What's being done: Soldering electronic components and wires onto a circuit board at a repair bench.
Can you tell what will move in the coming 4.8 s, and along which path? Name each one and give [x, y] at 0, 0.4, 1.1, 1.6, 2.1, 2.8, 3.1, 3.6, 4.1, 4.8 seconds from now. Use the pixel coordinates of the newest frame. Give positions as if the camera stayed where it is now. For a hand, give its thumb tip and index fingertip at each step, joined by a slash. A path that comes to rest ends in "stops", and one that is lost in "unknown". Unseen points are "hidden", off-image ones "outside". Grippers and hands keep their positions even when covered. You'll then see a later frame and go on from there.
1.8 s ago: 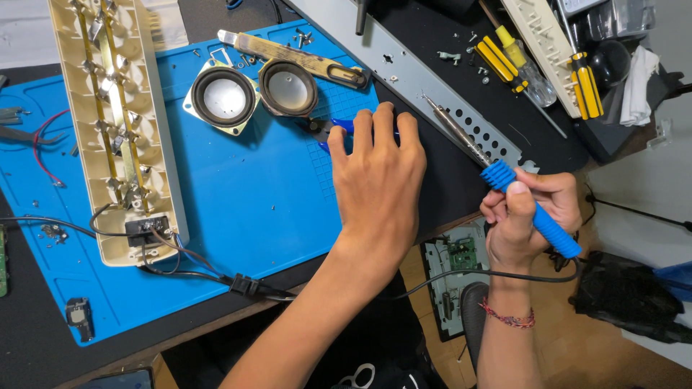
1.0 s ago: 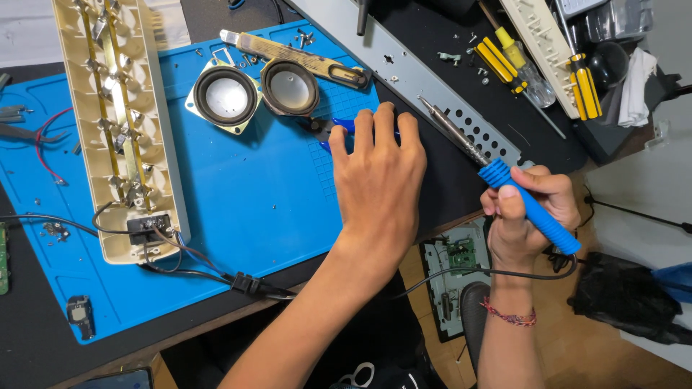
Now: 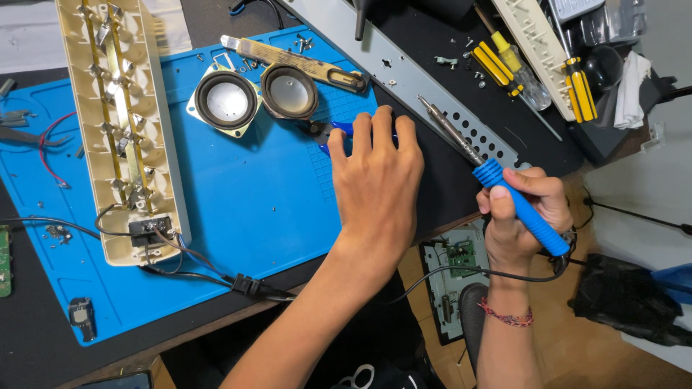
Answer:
blue-handled soldering iron: [490, 175] [487, 174] [501, 172] [468, 185] [345, 198] [282, 182] [287, 181] [311, 160] [313, 161] [321, 139]
left hand: [385, 134]/[399, 140] [384, 137]/[399, 140] [385, 143]/[399, 140] [343, 171]/[340, 144] [48, 262]/[17, 241] [48, 284]/[33, 258] [95, 296]/[58, 288] [161, 280]/[149, 285] [145, 259]/[152, 271] [139, 246]/[146, 258]
right hand: [498, 183]/[507, 185] [497, 182]/[504, 184] [514, 181]/[520, 179] [498, 190]/[488, 184] [370, 189]/[370, 201] [300, 164]/[302, 179] [307, 166]/[308, 179] [332, 146]/[337, 164] [335, 148]/[336, 164] [347, 127]/[354, 156]

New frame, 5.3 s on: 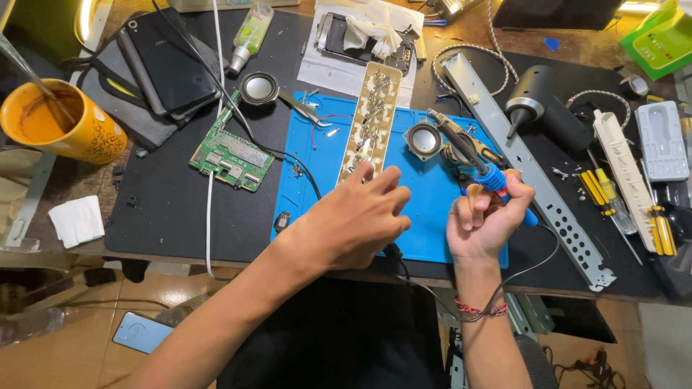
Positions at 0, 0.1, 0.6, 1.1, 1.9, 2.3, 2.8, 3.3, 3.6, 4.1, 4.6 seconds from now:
blue-handled soldering iron: [490, 178] [496, 179] [525, 216] [529, 240] [530, 242] [488, 200] [448, 130] [430, 128] [431, 146] [450, 147] [466, 156]
open beige power strip: [369, 128] [369, 128] [368, 139] [375, 157] [361, 146] [362, 138] [361, 129] [362, 120] stops
black power cord with strain relief: [393, 252] [393, 252] [416, 282] [432, 283] [423, 210] [400, 175] [373, 156] [392, 126] [392, 138] [372, 161] [391, 163]
left hand: [374, 230]/[385, 227] [382, 247]/[393, 241] [405, 262]/[405, 264] [433, 266]/[419, 272] [417, 204]/[412, 209] [388, 178]/[384, 182] [369, 168]/[370, 154] [376, 130]/[368, 137] [376, 138]/[368, 146] [367, 142]/[383, 131] [335, 197]/[342, 191]
right hand: [514, 176]/[506, 193] [519, 178]/[511, 196] [544, 220]/[533, 231] [553, 247]/[541, 253] [568, 257]/[550, 255] [524, 210]/[507, 209] [484, 135]/[468, 137] [462, 133]/[449, 133] [466, 148]/[452, 147] [478, 154]/[466, 154] [494, 161]/[483, 160]

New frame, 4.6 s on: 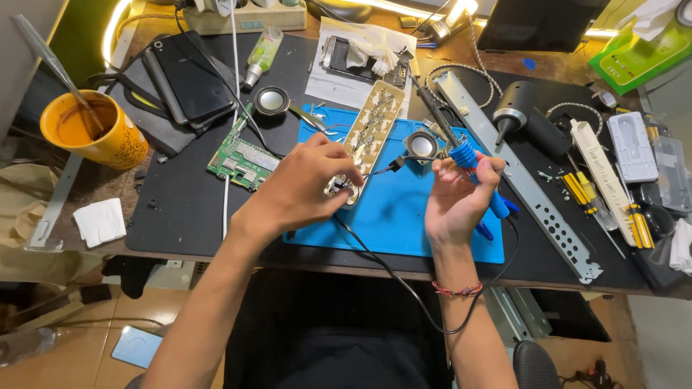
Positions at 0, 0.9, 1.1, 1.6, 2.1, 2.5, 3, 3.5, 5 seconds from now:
blue-handled soldering iron: [464, 156] [449, 174] [449, 173] [443, 163] [442, 170] [444, 176] [444, 180] [444, 175] [438, 176]
black power cord with strain relief: [397, 163] [400, 153] [400, 151] [399, 148] [399, 151] [402, 153] [403, 157] [404, 160] [399, 165]
left hand: [347, 193]/[355, 188] [353, 169]/[353, 169] [357, 165]/[357, 167] [370, 162]/[367, 163] [367, 169]/[363, 167] [367, 166]/[363, 165] [369, 164]/[359, 163] [367, 163]/[358, 163] [364, 162]/[360, 162]
right hand: [489, 159]/[479, 159] [473, 164]/[462, 171] [470, 163]/[462, 171] [461, 152]/[455, 160] [461, 158]/[451, 164] [465, 167]/[455, 169] [462, 171]/[454, 177] [466, 169]/[457, 171] [459, 170]/[457, 169]

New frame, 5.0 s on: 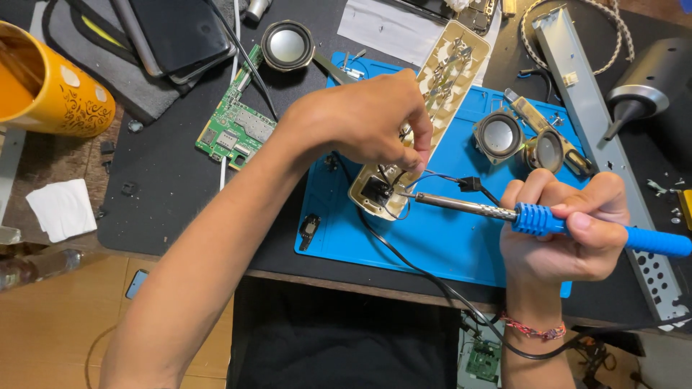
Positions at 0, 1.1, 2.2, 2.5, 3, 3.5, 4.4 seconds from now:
blue-handled soldering iron: [532, 219] [515, 234] [571, 251] [638, 239] [600, 212] [465, 248] [445, 244]
black power cord with strain relief: [469, 185] [474, 187] [470, 209] [477, 221] [446, 276] [399, 303] [368, 300]
left hand: [417, 170]/[411, 170] [420, 170]/[411, 167] [424, 171]/[413, 170] [432, 174]/[420, 179] [405, 181]/[418, 213] [385, 260]/[396, 255] [377, 252]/[381, 249]
right hand: [573, 223]/[568, 216] [544, 241]/[543, 231] [624, 269]/[611, 251] outside/[669, 244] [652, 246]/[625, 225] [404, 294]/[447, 307] [370, 280]/[407, 301]

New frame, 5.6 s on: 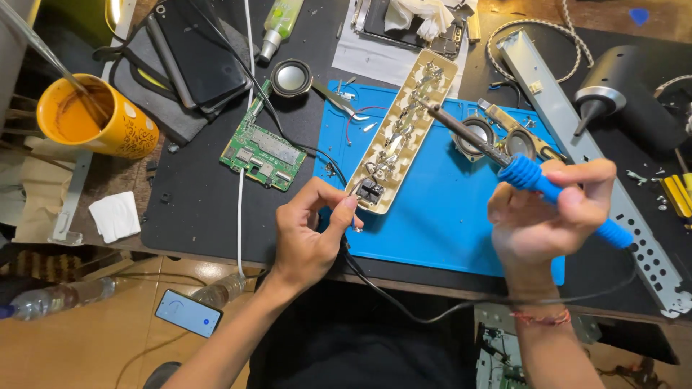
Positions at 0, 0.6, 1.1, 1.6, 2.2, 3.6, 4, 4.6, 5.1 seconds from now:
blue-handled soldering iron: [521, 173] [493, 195] [488, 200] [480, 203] [487, 214] [481, 213] stops
black power cord with strain relief: [342, 244] [346, 248] [356, 237] [349, 234] [349, 236] [349, 243] stops
right hand: [560, 190]/[556, 180] [537, 193]/[527, 191] [535, 205]/[521, 194] [527, 210]/[506, 203] [540, 221]/[520, 215] [529, 224]/[516, 224] [527, 219]/[514, 214] stops

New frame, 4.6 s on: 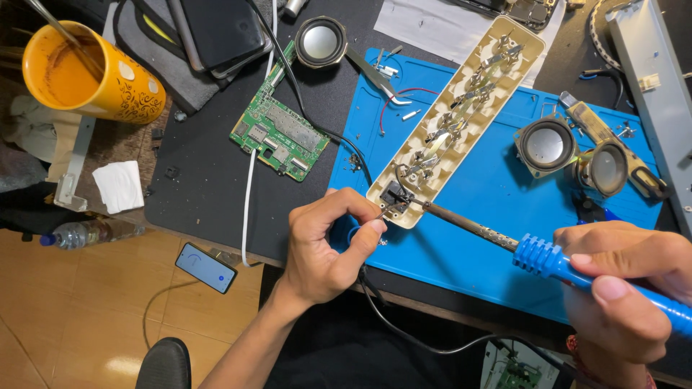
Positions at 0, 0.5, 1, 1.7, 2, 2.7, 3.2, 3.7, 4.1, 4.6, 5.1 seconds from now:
blue-handled soldering iron: [537, 256] [534, 256] [536, 257] [532, 261] [533, 260] [534, 262] [532, 262] [523, 274] [526, 276] [520, 274] [534, 268]
black power cord with strain relief: [361, 276] [360, 276] [360, 275] [363, 255] [369, 250] [376, 244] stops
left hand: [378, 224]/[372, 234] [377, 224]/[373, 235] [377, 224]/[373, 235] [390, 220]/[388, 229] [393, 222]/[391, 215] [388, 210]/[388, 227] [384, 206]/[387, 224] [381, 207]/[383, 227] stops
right hand: [603, 289]/[587, 269] [599, 289]/[585, 269] [602, 291]/[589, 271] [590, 293]/[577, 279] [592, 295]/[575, 276] [591, 297]/[577, 283] [592, 301]/[574, 281] [569, 315]/[549, 294] [579, 313]/[560, 294] [562, 313]/[544, 297] [598, 305]/[575, 288]

